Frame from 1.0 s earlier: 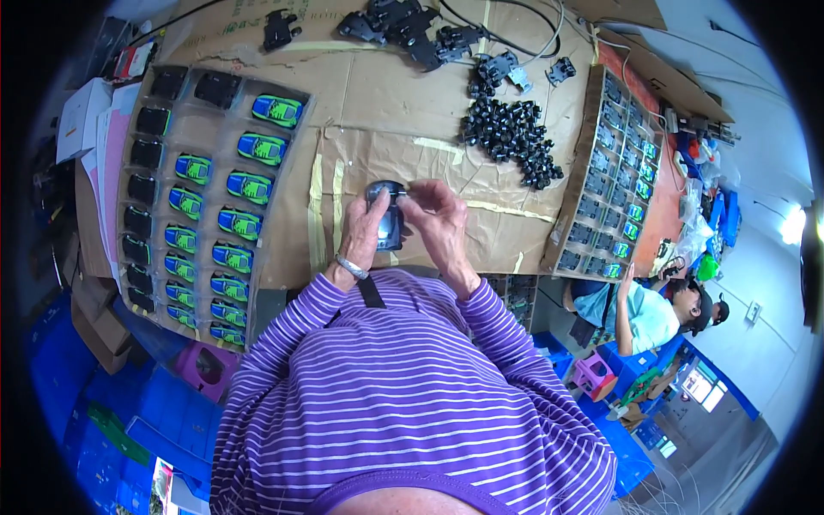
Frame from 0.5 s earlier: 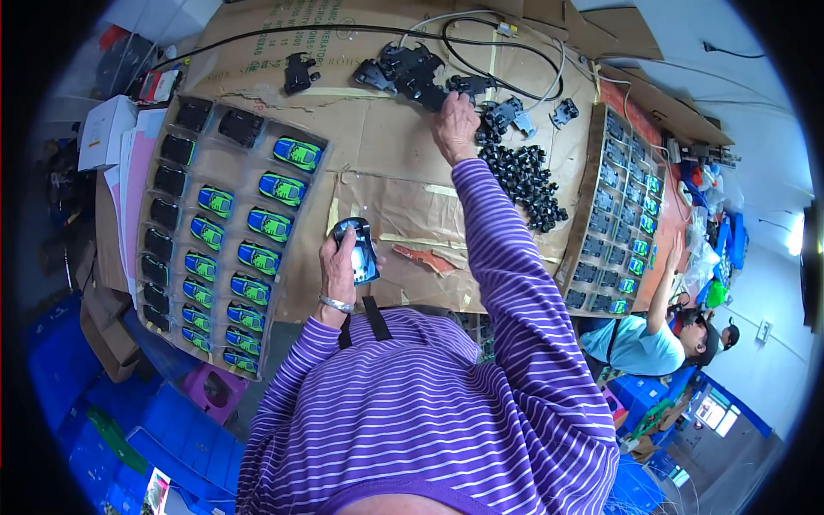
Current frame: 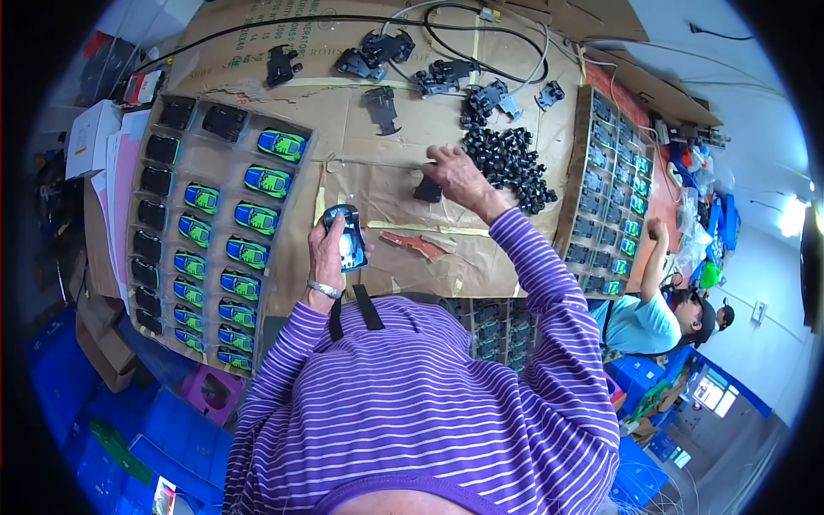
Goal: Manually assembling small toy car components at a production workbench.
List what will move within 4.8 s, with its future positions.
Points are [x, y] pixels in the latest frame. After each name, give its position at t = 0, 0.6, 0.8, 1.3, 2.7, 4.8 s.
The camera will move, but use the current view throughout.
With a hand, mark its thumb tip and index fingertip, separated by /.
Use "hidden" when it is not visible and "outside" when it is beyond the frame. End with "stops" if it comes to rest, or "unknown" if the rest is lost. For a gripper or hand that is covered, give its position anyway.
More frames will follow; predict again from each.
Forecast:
blue and green toy car shell: [344, 237] [349, 237] [351, 234] [364, 229] [387, 252] [214, 158]
black toy car chassis plate: [429, 188] [424, 173] [422, 178] [365, 228] [387, 251] [213, 156]
left hand: [339, 212]/[352, 218] [342, 215]/[357, 216] [344, 218]/[359, 210] [359, 217]/[376, 209] [392, 249]/[389, 224] [208, 155]/[202, 167]
right hand: [442, 177]/[428, 169] [412, 196]/[437, 183] [415, 199]/[438, 188] [369, 261]/[393, 222] [400, 240]/[398, 231] [416, 231]/[414, 229]

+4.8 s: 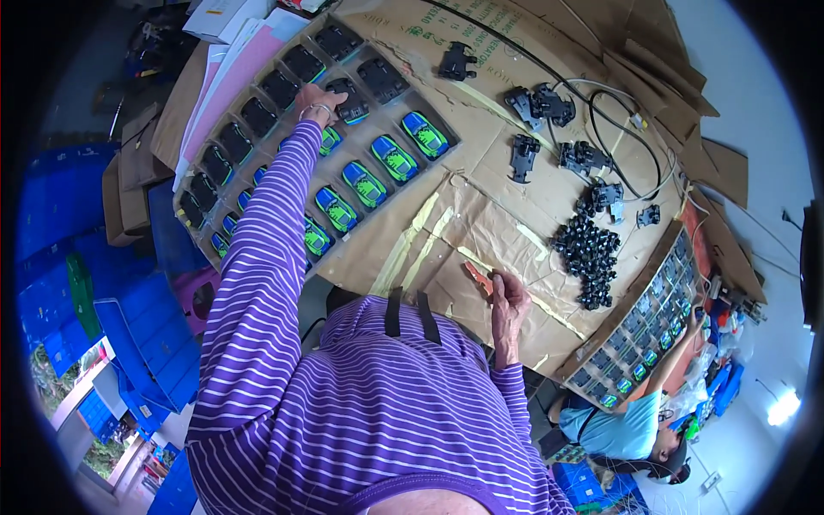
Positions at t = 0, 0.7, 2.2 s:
blue and green toy car shell: [327, 140] [330, 139] [528, 319]
left hand: [339, 95]/[326, 102] [330, 120]/[310, 104] [496, 272]/[507, 266]
right hand: [497, 277]/[495, 274] [504, 284]/[502, 281] [512, 294]/[506, 299]

